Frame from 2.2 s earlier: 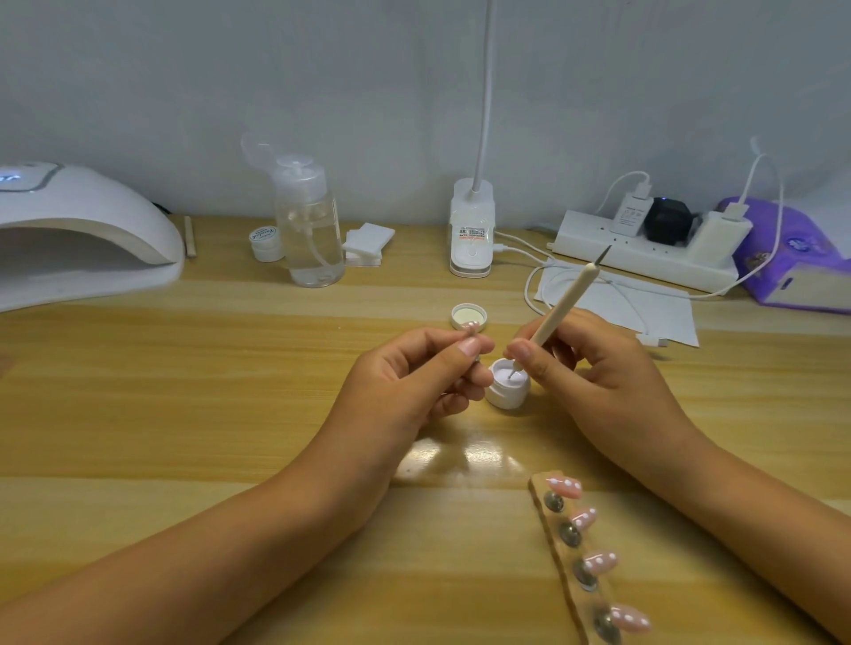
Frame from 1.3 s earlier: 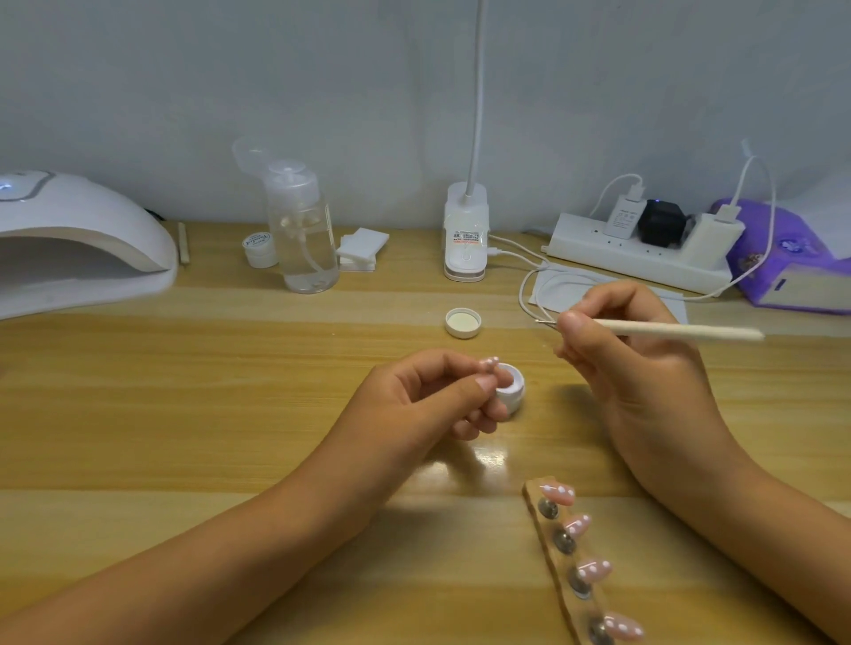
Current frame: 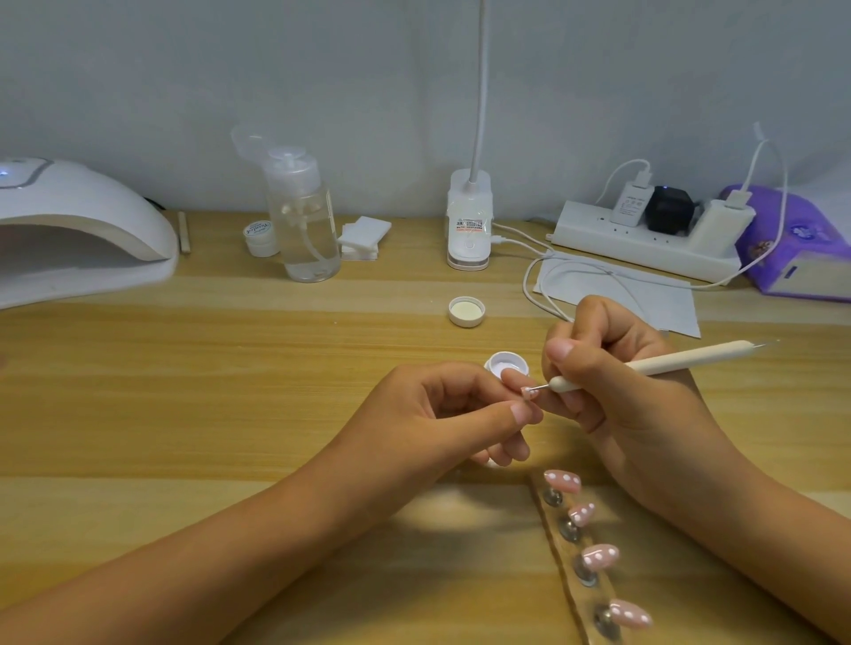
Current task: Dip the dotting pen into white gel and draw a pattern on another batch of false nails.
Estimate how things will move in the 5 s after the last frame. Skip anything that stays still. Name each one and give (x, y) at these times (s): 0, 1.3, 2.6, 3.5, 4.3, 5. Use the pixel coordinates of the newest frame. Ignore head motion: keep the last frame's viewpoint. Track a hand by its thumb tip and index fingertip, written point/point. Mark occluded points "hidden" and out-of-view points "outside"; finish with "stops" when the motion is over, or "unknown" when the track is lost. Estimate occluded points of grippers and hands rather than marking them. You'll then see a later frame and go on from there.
cream dotting pen: (652, 366) (650, 367) (630, 309) (557, 310) (671, 358) (653, 360)
pink dotted false nail on a metal peg: (529, 394) (529, 392) (505, 351) (473, 322) (517, 369) (524, 379)
left hand: (534, 411)/(550, 425) (528, 412)/(537, 427) (502, 375)/(527, 371) (482, 345)/(498, 337) (513, 394)/(537, 389) (523, 401)/(541, 404)
right hand: (538, 352)/(594, 373) (541, 351)/(593, 373) (565, 306)/(556, 296) (517, 337)/(503, 336) (566, 330)/(605, 344) (559, 348)/(603, 364)

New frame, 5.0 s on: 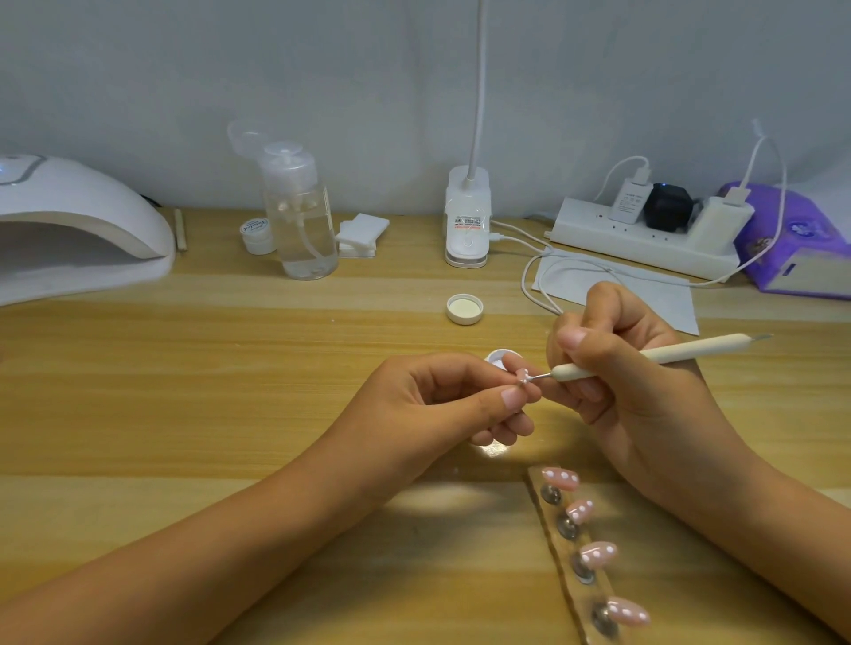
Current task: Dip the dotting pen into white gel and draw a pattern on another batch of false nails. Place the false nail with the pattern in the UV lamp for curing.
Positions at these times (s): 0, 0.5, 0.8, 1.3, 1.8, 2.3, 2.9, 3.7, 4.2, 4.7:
cream dotting pen: (652, 356) (649, 357) (649, 357) (653, 358) (650, 348) (658, 317) (694, 321) (636, 443) (633, 413) (633, 413)
pink dotted false nail on a metal peg: (523, 376) (523, 375) (523, 373) (522, 375) (519, 371) (559, 467) (614, 617) (647, 644) hidden hidden
left hand: (521, 398)/(539, 402) (521, 396)/(535, 402) (519, 397)/(536, 400) (520, 398)/(535, 404) (515, 397)/(534, 399) (592, 497)/(594, 489) outside (457, 325)/(456, 409) unknown
right hand: (557, 345)/(602, 361) (545, 343)/(601, 360) (555, 338)/(603, 363) (557, 344)/(616, 361) (563, 329)/(619, 355) (611, 283)/(654, 311) (627, 254)/(646, 305) (658, 448)/(604, 389) unknown

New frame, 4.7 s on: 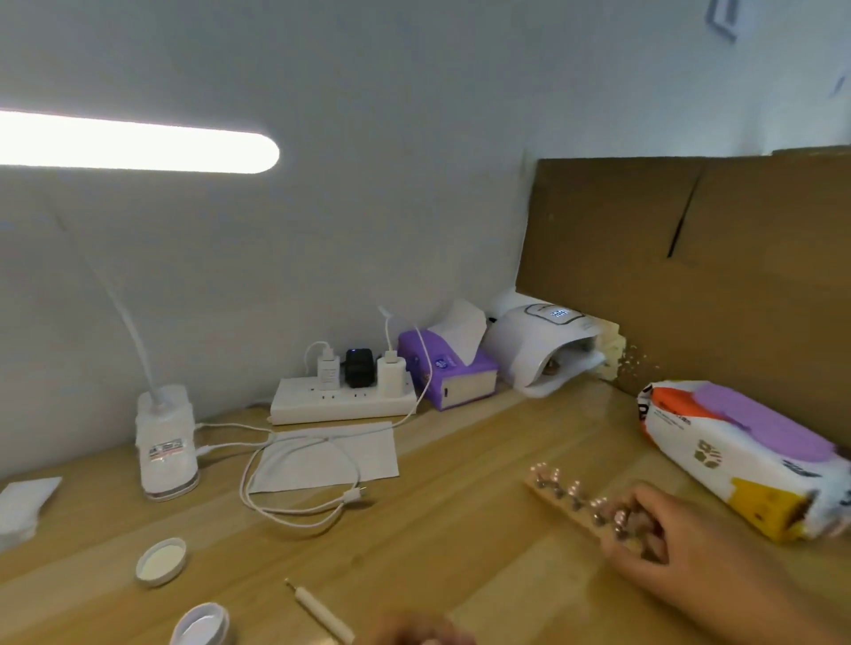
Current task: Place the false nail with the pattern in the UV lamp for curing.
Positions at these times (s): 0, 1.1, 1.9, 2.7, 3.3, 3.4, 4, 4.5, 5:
wooden stand with white-dotted pink nails: hidden (519, 438) (519, 438) (519, 438) (522, 443) (520, 437) (549, 406) (577, 402) (590, 379)
wooden stand with decorated nails: hidden (565, 365) (596, 372) (628, 370) hidden hidden hidden hidden hidden

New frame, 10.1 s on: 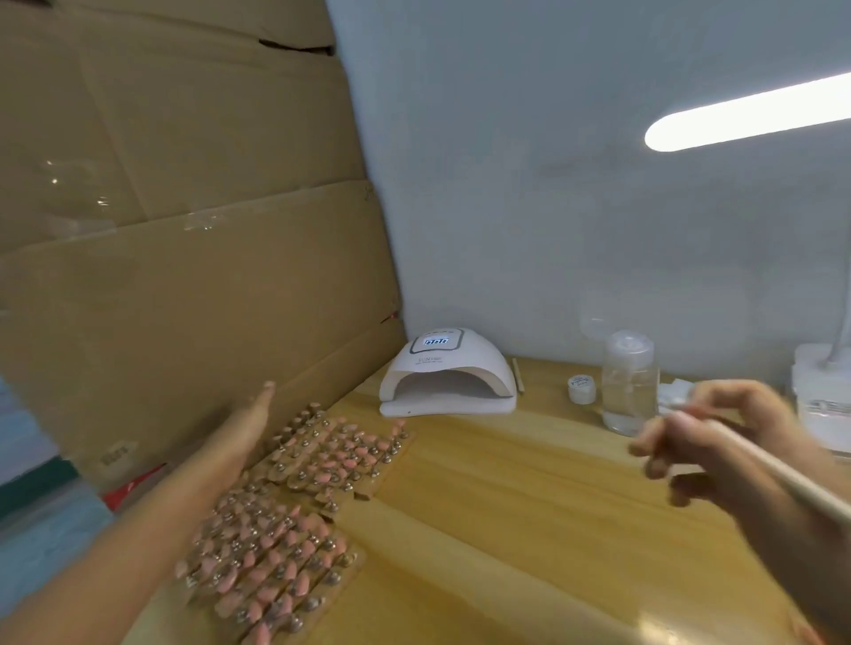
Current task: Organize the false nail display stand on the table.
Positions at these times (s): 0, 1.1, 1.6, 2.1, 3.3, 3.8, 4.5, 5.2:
cream dotting pen: hidden (423, 484) (496, 476) (490, 489) (479, 491) (485, 496) (509, 513) (519, 508)
wooden stand with plain pink nails: hidden (403, 474) (474, 462) (474, 462) (469, 478) (471, 472) (483, 473) (488, 455)
wooden stand with plain pink nails: hidden (369, 494) (446, 486) (445, 488) (442, 493) (456, 470) (456, 470) (469, 449)
bunch of wooden stands with pink nails: (330, 456) (348, 451) (407, 453) stops

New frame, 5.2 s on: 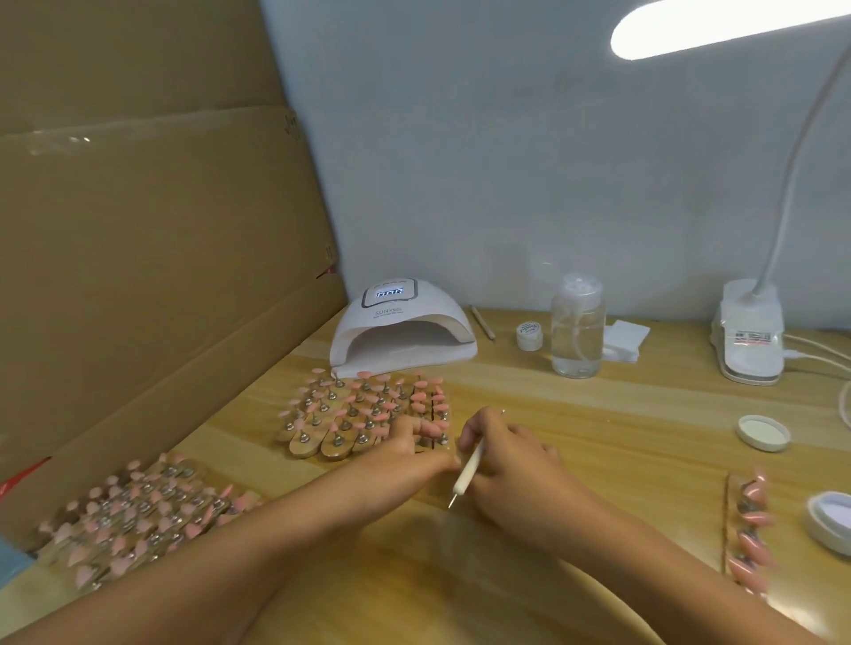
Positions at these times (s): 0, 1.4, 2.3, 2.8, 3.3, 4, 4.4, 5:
cream dotting pen: (475, 460) (820, 589) (738, 513) (742, 511) hidden hidden hidden hidden
wooden stand with plain pink nails: (747, 536) (742, 540) (690, 471) stops
wooden stand with plain pink nails: (440, 410) (626, 500) (658, 468) stops
wooden stand with plain pink nails: (420, 406) (601, 488) (633, 459) (578, 442) (464, 432) hidden hidden hidden
left hand: (465, 458)/(446, 432) (639, 573)/(570, 396) (669, 528)/(604, 377) (556, 485)/(542, 378) (475, 481)/(453, 381) unknown
right hand: (451, 458)/(462, 446) (715, 605)/(749, 542) (678, 539)/(727, 489) (680, 541)/(724, 489) unknown

